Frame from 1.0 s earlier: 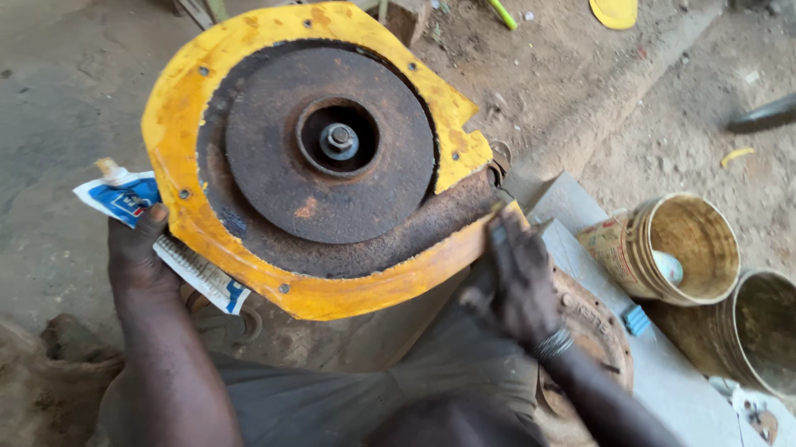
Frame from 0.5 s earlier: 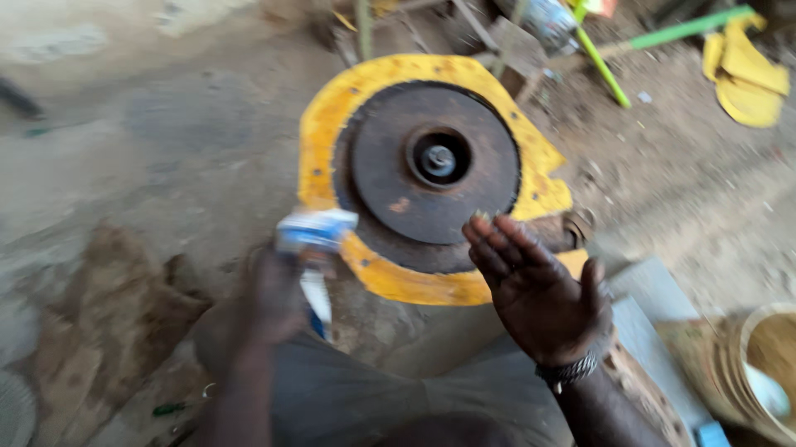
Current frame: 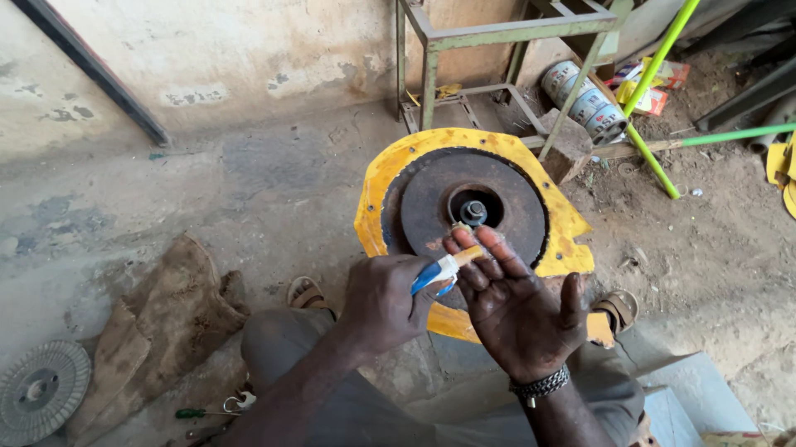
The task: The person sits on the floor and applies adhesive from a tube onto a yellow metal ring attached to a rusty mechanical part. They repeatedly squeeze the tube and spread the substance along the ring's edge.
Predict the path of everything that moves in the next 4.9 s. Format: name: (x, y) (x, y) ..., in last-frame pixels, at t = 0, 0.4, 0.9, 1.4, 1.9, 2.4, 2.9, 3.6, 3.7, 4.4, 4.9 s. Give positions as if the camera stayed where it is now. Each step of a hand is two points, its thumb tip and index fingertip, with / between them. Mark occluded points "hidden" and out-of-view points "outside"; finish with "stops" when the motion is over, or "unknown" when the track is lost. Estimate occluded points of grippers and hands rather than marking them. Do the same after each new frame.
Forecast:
blue and white adhesive tube: (435, 273) (420, 263) (408, 284) (396, 288) (420, 305) (410, 312) (451, 332) (434, 332) (409, 322) (462, 261) (422, 256)
left hand: (445, 280)/(435, 271) (428, 268)/(420, 260) (426, 288)/(414, 282) (415, 291)/(400, 291) (432, 308)/(417, 305) (433, 317)/(419, 316) (466, 348)/(458, 316) (442, 346)/(439, 321) (423, 332)/(422, 309) (473, 264)/(467, 249) (430, 210)/(432, 198)
right hand: (583, 275)/(481, 230) (625, 317)/(544, 251) (592, 310)/(599, 265) (540, 318)/(560, 259) (545, 332)/(561, 277) (531, 307)/(563, 253) (527, 256)/(555, 211) (529, 259)/(549, 203) (541, 284)/(557, 228) (592, 265)/(517, 220) (523, 265)/(491, 215)

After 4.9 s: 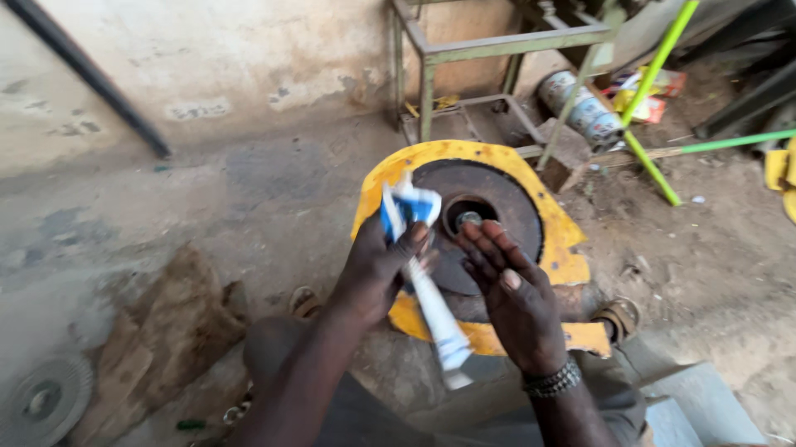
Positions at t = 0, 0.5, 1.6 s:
blue and white adhesive tube: (417, 267) (434, 252) (424, 264)
left hand: (423, 222)/(427, 210) (435, 253)/(423, 201) (400, 279)/(440, 262)
right hand: (514, 274)/(484, 226) (558, 284)/(514, 240) (598, 274)/(516, 238)

